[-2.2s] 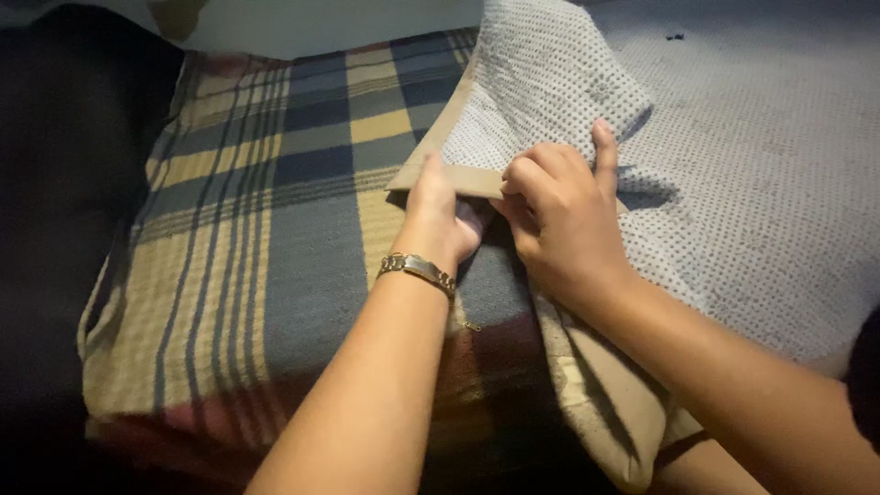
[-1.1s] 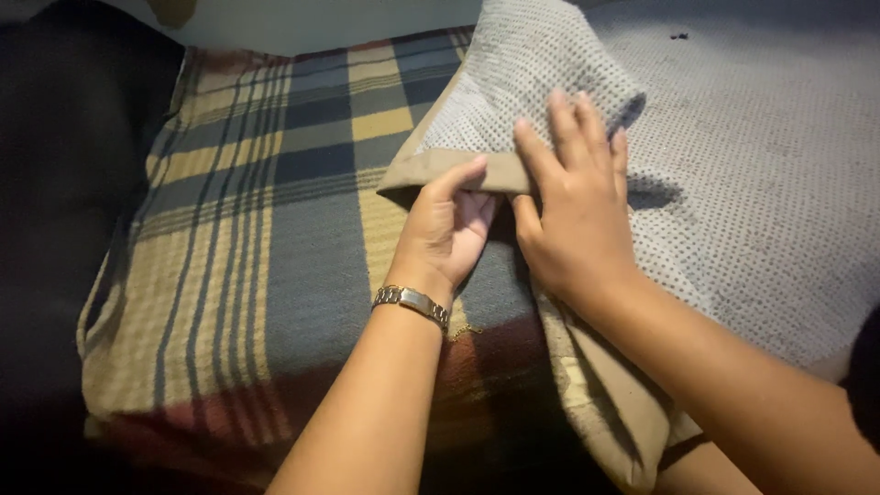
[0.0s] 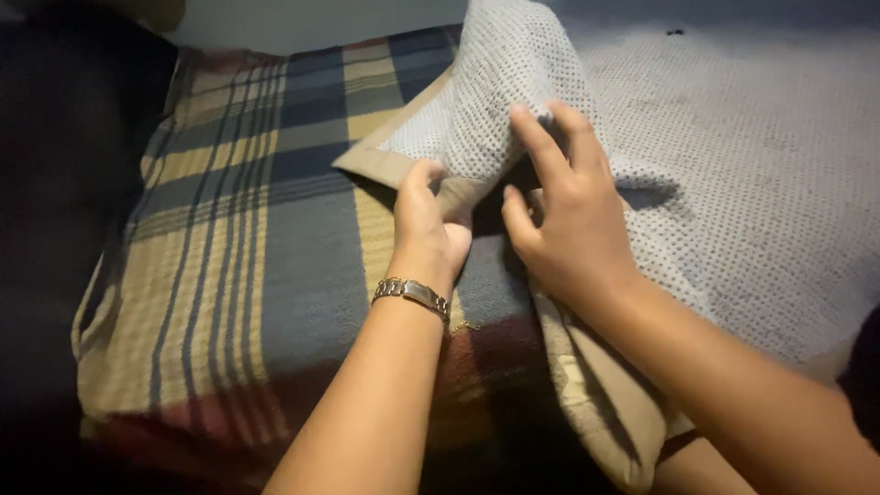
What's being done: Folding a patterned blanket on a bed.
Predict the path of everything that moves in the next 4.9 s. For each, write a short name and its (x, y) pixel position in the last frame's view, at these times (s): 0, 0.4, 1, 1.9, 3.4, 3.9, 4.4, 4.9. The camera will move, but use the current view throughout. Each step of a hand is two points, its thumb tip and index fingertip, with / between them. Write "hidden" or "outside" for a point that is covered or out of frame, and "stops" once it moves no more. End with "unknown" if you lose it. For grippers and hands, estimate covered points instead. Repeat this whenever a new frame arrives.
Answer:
left hand: (435, 160)/(452, 157) (489, 158)/(492, 153) (457, 146)/(462, 147) (495, 159)/(495, 135) (452, 150)/(470, 184) stops
right hand: (512, 194)/(520, 114) (513, 204)/(503, 173) (500, 192)/(529, 109) (525, 193)/(528, 115) (498, 188)/(486, 163) (500, 190)/(497, 178) (497, 189)/(488, 170) (500, 192)/(493, 171)

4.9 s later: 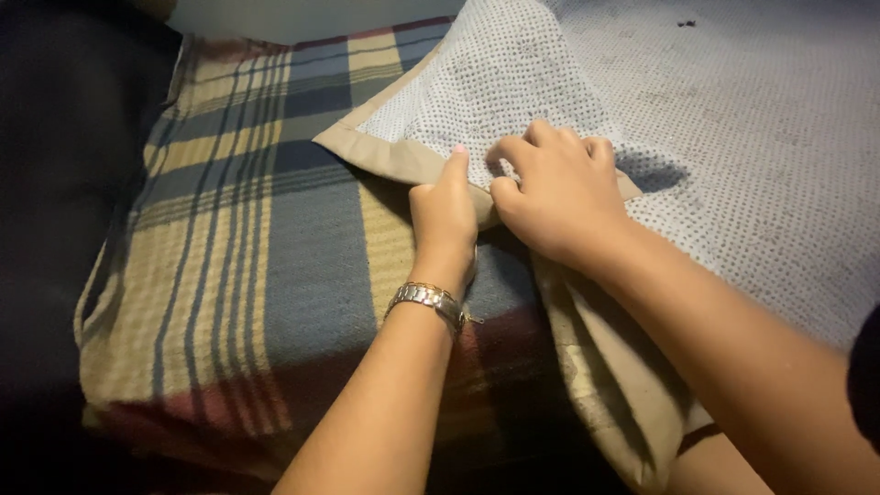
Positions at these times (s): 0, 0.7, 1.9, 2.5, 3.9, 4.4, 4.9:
left hand: (459, 147)/(477, 180) (461, 146)/(477, 181) (435, 149)/(463, 156) (478, 158)/(476, 156) (476, 150)/(476, 144) (468, 146)/(476, 142) (467, 145)/(475, 148)
right hand: (507, 187)/(500, 165) (508, 184)/(502, 140) (485, 186)/(512, 124) (490, 191)/(506, 173) (516, 174)/(527, 179) (544, 143)/(549, 162) (510, 173)/(526, 173)

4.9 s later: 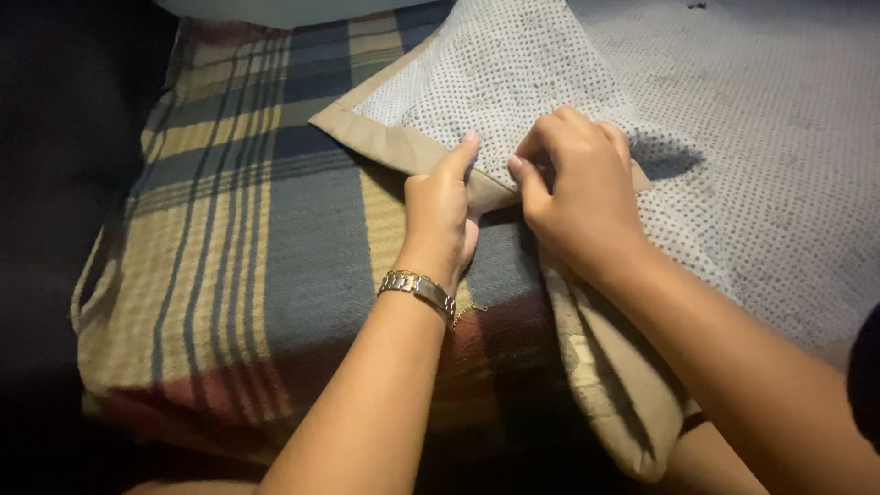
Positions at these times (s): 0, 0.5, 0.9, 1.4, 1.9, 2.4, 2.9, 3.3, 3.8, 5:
white dotted blanket with beige border: (681, 187) (678, 186) (682, 189) (681, 195) (690, 169) (684, 174) (680, 195) (680, 171) (685, 166) (677, 141)
left hand: (471, 136)/(479, 139) (467, 132)/(478, 132) (471, 139)/(478, 140) (447, 135)/(461, 131) (416, 121)/(452, 124) (439, 144)/(482, 152) (479, 131)/(506, 133) (465, 168)/(518, 147) (489, 164)/(564, 166) (481, 183)/(495, 194)
right hand: (515, 164)/(531, 164) (518, 142)/(538, 152) (491, 169)/(501, 126) (475, 216)/(492, 130) (506, 146)/(522, 135) (505, 185)/(497, 147) (513, 208)/(499, 145) (502, 176)/(486, 143) (492, 180)/(476, 143) (470, 146)/(469, 126)

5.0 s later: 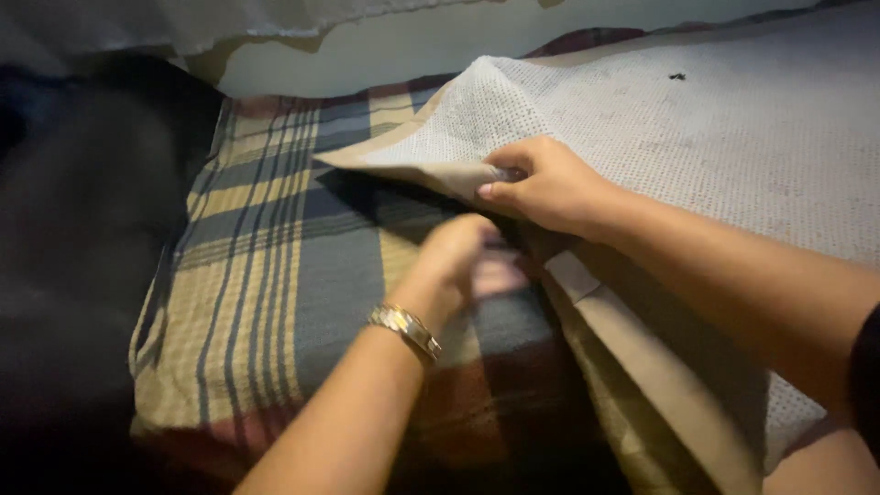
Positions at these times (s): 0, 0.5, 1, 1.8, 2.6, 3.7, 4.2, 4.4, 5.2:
white dotted blanket with beige border: (667, 186) (629, 208) (623, 206) (631, 227) (633, 278) (635, 235) stops
left hand: (492, 223)/(505, 233) (357, 167)/(369, 174) (360, 203)/(306, 169) (461, 195)/(427, 162) (477, 196)/(476, 161) (519, 152)/(488, 111) (432, 141)/(378, 123) (504, 141)/(467, 117) (508, 147)/(466, 124)
right hand: (481, 191)/(480, 174) (369, 208)/(381, 206) (421, 210)/(415, 177) (483, 200)/(484, 146) (502, 198)/(494, 168) (501, 202)/(505, 169) (500, 191)/(498, 149) (499, 193)/(504, 155) (505, 187)/(506, 151)

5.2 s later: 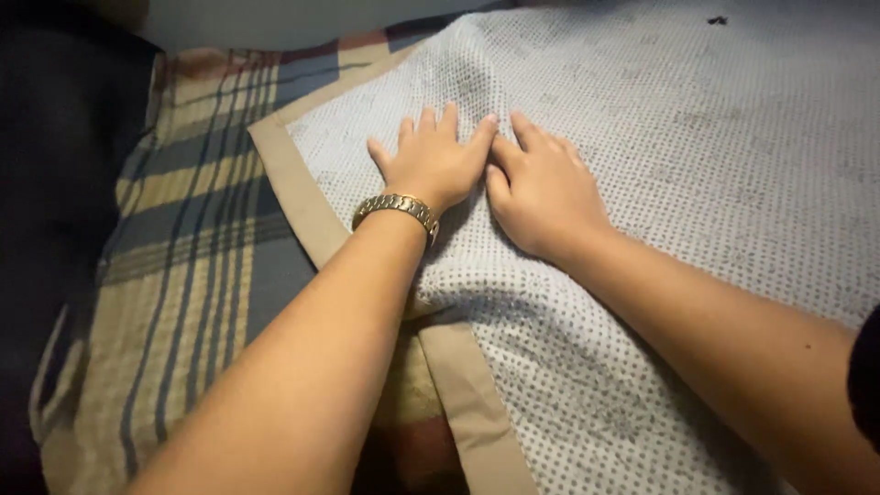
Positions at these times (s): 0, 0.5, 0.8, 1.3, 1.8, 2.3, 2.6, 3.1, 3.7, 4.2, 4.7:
white dotted blanket with beige border: (639, 213) (630, 208) (618, 193) (635, 178) (596, 221) (627, 146) (591, 198) (582, 182) (580, 176) (635, 148) (654, 166)
left hand: (496, 124)/(448, 100) (537, 126)/(474, 53) (549, 102)/(500, 64) (536, 87)/(511, 64) (531, 94)/(516, 64) (526, 65)/(517, 29) (522, 58)/(509, 29) (523, 63)/(511, 30) (521, 62)/(510, 26) (513, 66)/(502, 33) (529, 64)/(513, 34)
right hand: (494, 170)/(494, 129) (467, 217)/(475, 188) (471, 211)/(481, 177) (539, 107)/(546, 76) (537, 94)/(544, 61) (534, 84)/(544, 53) (529, 67)/(537, 39) (535, 17)/(552, 1) (522, 29)/outside (526, 97)/(534, 63) (538, 112)/(550, 61)

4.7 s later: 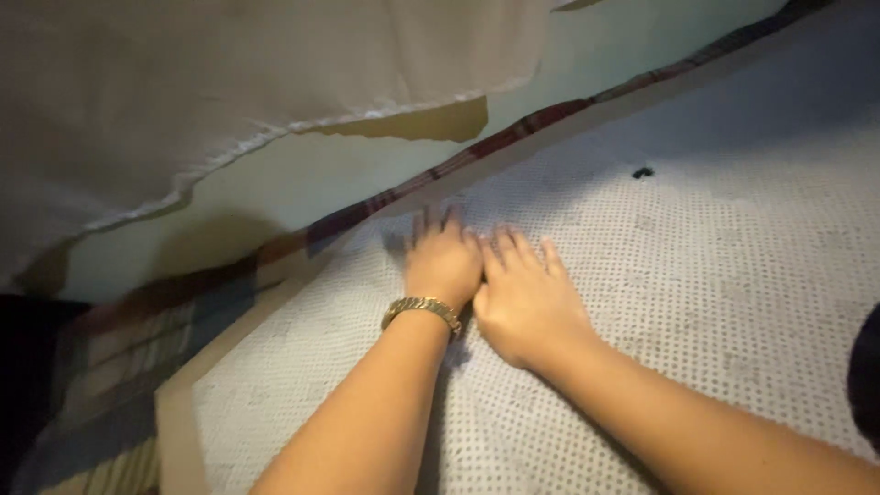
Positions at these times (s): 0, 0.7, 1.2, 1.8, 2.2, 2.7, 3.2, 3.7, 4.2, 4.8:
white dotted blanket with beige border: (612, 316) (566, 415) (614, 370) (617, 389) (603, 374) (575, 367) (588, 394) (581, 373) (577, 378) (594, 380)
left hand: (470, 229)/(452, 202) (480, 369)/(449, 317) (446, 347)/(427, 302) (394, 367)/(361, 328) (382, 381)/(351, 345) (381, 371)/(342, 341) (379, 375)/(372, 347) (374, 370)/(371, 344) (368, 372)/(362, 344) (360, 373)/(363, 347)
right hand: (483, 287)/(486, 233) (497, 286)/(507, 249) (447, 344)/(456, 314) (393, 453)/(406, 365) (408, 421)/(403, 354) (416, 385)/(416, 324) (399, 417)/(400, 347) (397, 419)/(392, 347) (381, 410)/(375, 340) (398, 451)/(384, 371)

